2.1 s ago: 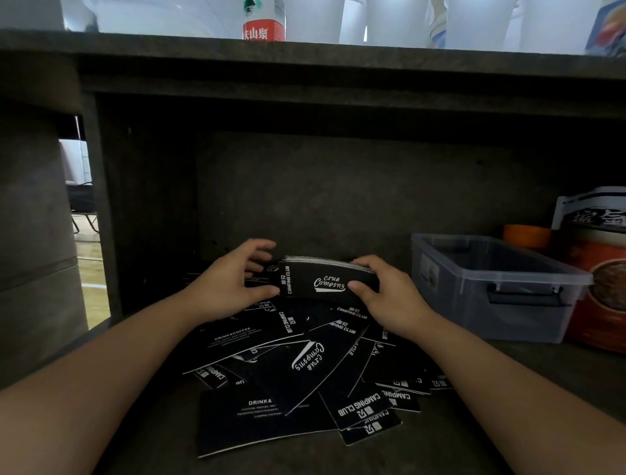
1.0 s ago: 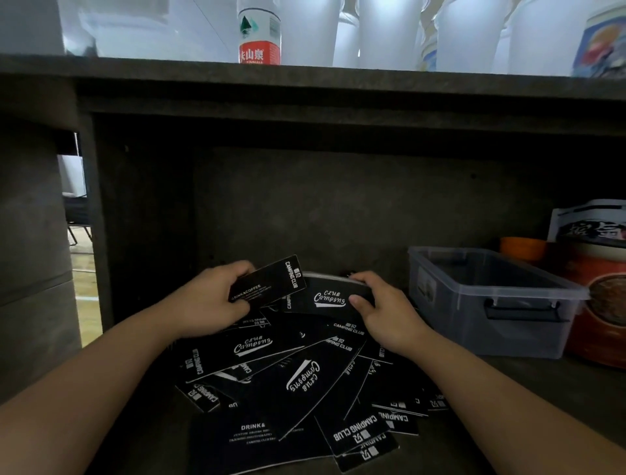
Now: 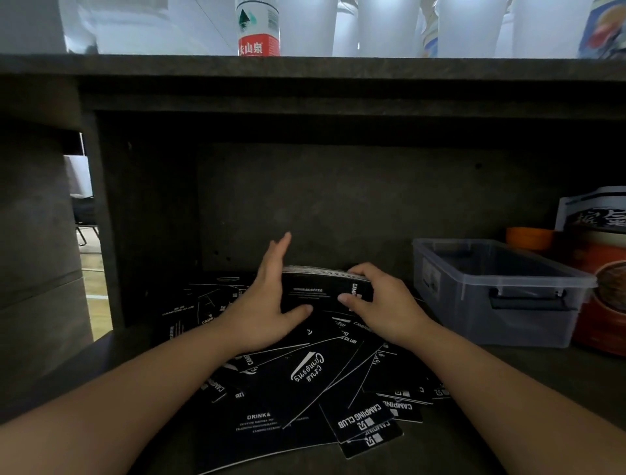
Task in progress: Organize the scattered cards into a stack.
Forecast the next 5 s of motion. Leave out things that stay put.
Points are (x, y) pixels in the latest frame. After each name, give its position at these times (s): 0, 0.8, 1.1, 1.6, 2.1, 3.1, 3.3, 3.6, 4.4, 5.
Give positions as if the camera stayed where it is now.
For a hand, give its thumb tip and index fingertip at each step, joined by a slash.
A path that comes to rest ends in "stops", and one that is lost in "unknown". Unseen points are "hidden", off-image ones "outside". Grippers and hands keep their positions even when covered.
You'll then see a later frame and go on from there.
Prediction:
black card with script logo: hidden (258, 315) (259, 297) (312, 295) hidden hidden hidden hidden hidden hidden
black card with script logo: (301, 330) (301, 330) (301, 330) (301, 330) (302, 328) (328, 293) hidden hidden hidden hidden
black card with script logo: hidden hidden hidden hidden hidden hidden hidden hidden (252, 286) (246, 273)
left hand: (313, 308)/(289, 230) (268, 330)/(260, 300) (259, 300)/(241, 288) (299, 295)/(274, 235) (272, 324)/(259, 285) (286, 291)/(287, 268) (256, 292)/(248, 280) (263, 309)/(238, 270) (257, 302)/(238, 271) (226, 286)/(218, 251)
right hand: (338, 293)/(342, 275) (354, 292)/(345, 275) (353, 290)/(345, 275) (336, 292)/(345, 274) (347, 287)/(344, 269) stops

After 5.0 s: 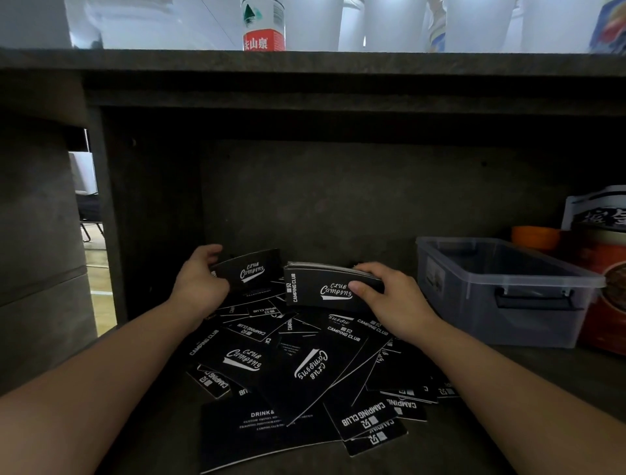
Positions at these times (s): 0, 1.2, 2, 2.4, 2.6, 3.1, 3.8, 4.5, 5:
stack of black printed cards: (332, 286) (323, 286) (324, 290) (348, 271) (348, 274) (347, 276) (323, 284) (338, 282) (339, 282)
black card with script logo: (249, 270) (320, 292) hidden hidden hidden hidden hidden hidden hidden
black card with script logo: hidden hidden hidden hidden (251, 290) (259, 253) (316, 293) hidden hidden
left hand: (229, 283)/(221, 248) (299, 305)/(271, 248) (289, 275)/(280, 241) (258, 283)/(229, 271) (253, 298)/(238, 285) (234, 249)/(240, 245) (297, 282)/(280, 275) (242, 287)/(227, 270) (224, 290)/(212, 262)
right hand: (351, 281)/(349, 270) (350, 289)/(343, 264) (343, 290)/(342, 277) (368, 273)/(371, 266) (367, 276)/(370, 269) (366, 277)/(369, 268) (335, 294)/(342, 276) (352, 286)/(361, 273) (351, 285)/(360, 274)

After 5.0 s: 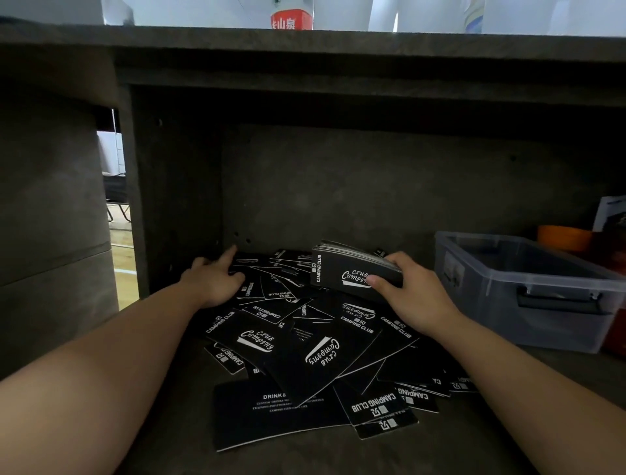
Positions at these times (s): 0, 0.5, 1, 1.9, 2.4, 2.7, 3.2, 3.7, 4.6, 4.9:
stack of black printed cards: (355, 271) (356, 270) (357, 269) (357, 270) (337, 278) (342, 280) (372, 250) (373, 252) (369, 259) (353, 275)
black card with small text: hidden hidden hidden (273, 221) (329, 283) hidden hidden hidden hidden hidden
black card with script logo: hidden hidden hidden hidden hidden hidden hidden hidden (289, 258) (303, 273)
left hand: (242, 272)/(230, 245) (246, 272)/(228, 247) (247, 271)/(249, 266) (249, 223)/(247, 233) (319, 279)/(298, 233) (307, 259)/(317, 253) (285, 276)/(282, 248) (295, 287)/(285, 252) (272, 231)/(268, 237) (278, 259)/(285, 238)
right hand: (368, 275)/(378, 264) (370, 275)/(377, 266) (370, 274)/(378, 263) (370, 274)/(379, 265) (351, 283)/(356, 268) (353, 286)/(355, 265) (386, 258)/(396, 247) (387, 260)/(398, 248) (383, 265)/(391, 256) (363, 279)/(367, 266)

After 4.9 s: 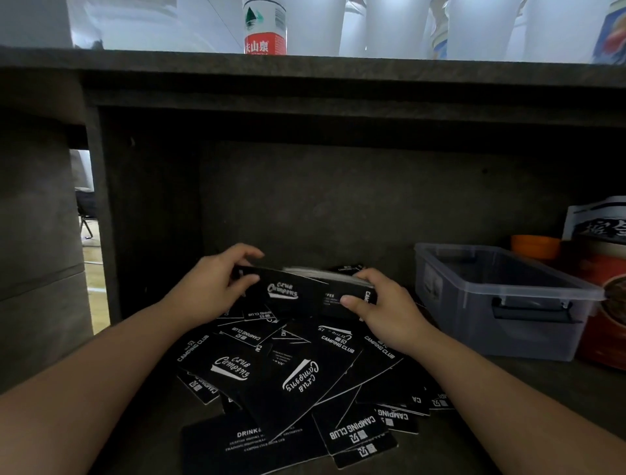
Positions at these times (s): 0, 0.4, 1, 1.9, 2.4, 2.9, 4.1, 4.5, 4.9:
stack of black printed cards: (333, 291) (326, 291) (321, 294) (356, 267) (339, 283) (340, 289) (324, 295) stops
black card with script logo: (283, 291) (322, 296) hidden hidden hidden hidden hidden hidden hidden
black card with script logo: hidden hidden hidden hidden (248, 295) (293, 293) hidden hidden hidden
black card with script logo: hidden hidden hidden hidden hidden hidden (233, 308) (236, 278) (224, 249)
left hand: (256, 278)/(263, 256) (318, 291)/(284, 234) (278, 264)/(286, 256) (283, 292)/(260, 303) (225, 281)/(218, 274) (257, 251)/(263, 245) (231, 329)/(224, 292) (217, 282)/(221, 273) (200, 236)/(196, 248)
right hand: (343, 295)/(347, 282) (336, 298)/(343, 281) (336, 299)/(340, 284) (370, 273)/(376, 269) (355, 287)/(359, 281) (344, 296)/(347, 286) (339, 301)/(346, 285) stops

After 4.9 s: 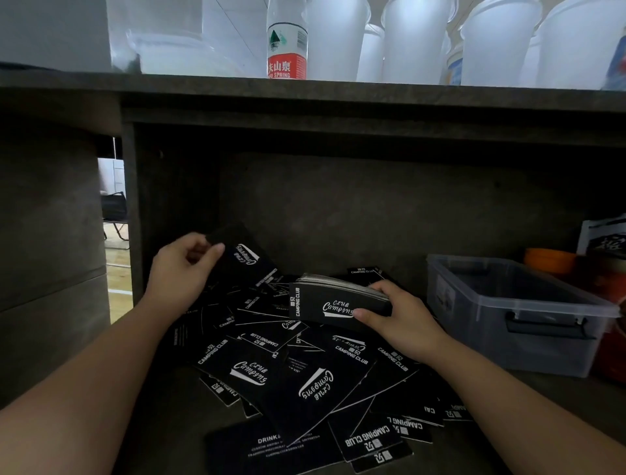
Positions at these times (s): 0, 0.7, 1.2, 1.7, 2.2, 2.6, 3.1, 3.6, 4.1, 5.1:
black card with script logo: (243, 257) (268, 241) (311, 296) (338, 310) hidden hidden hidden hidden hidden hidden
black card with script logo: hidden hidden hidden hidden hidden hidden hidden hidden (254, 294) (333, 308)
left hand: (221, 244)/(216, 255) (248, 267)/(253, 270) (272, 287)/(263, 293) (305, 312)/(288, 316) (223, 298)/(203, 302) (267, 307)/(248, 297) (273, 314)/(259, 295) (279, 309)/(266, 290) (255, 275)/(225, 301) (300, 299)/(294, 265)
right hand: (354, 309)/(360, 295) (354, 310)/(359, 295) (369, 288)/(359, 288) (360, 286)/(355, 285) (354, 306)/(355, 285) stops

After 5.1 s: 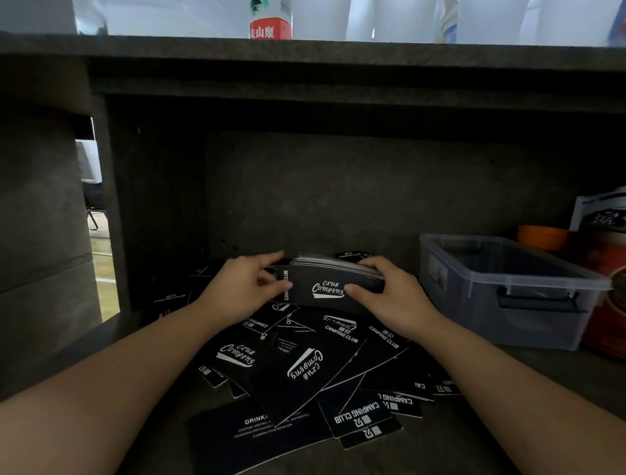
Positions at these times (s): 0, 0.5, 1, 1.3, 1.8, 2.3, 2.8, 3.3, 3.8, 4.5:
stack of black printed cards: (333, 283) (334, 281) (336, 279) (335, 280) (335, 282) (334, 282) (335, 282) (336, 283) (323, 281) (323, 292)
black card with small text: hidden (246, 289) (252, 272) (228, 263) (234, 235) (223, 244) (217, 218) (284, 246) (316, 286) hidden
left hand: (290, 281)/(284, 246) (249, 307)/(246, 273) (236, 245)/(221, 226) (207, 249)/(167, 201) (215, 253)/(235, 246) (223, 229)/(220, 230) (176, 202)/(187, 221) (250, 241)/(258, 256) (306, 281)/(279, 221) (286, 255)/(304, 267)
right hand: (345, 283)/(352, 266) (355, 278)/(353, 263) (356, 276)/(355, 262) (354, 277)/(354, 263) (353, 278)/(353, 265) (354, 277)/(353, 264) (353, 277)/(354, 264) (360, 271)/(355, 262) (343, 283)/(343, 258) (325, 291)/(341, 254)

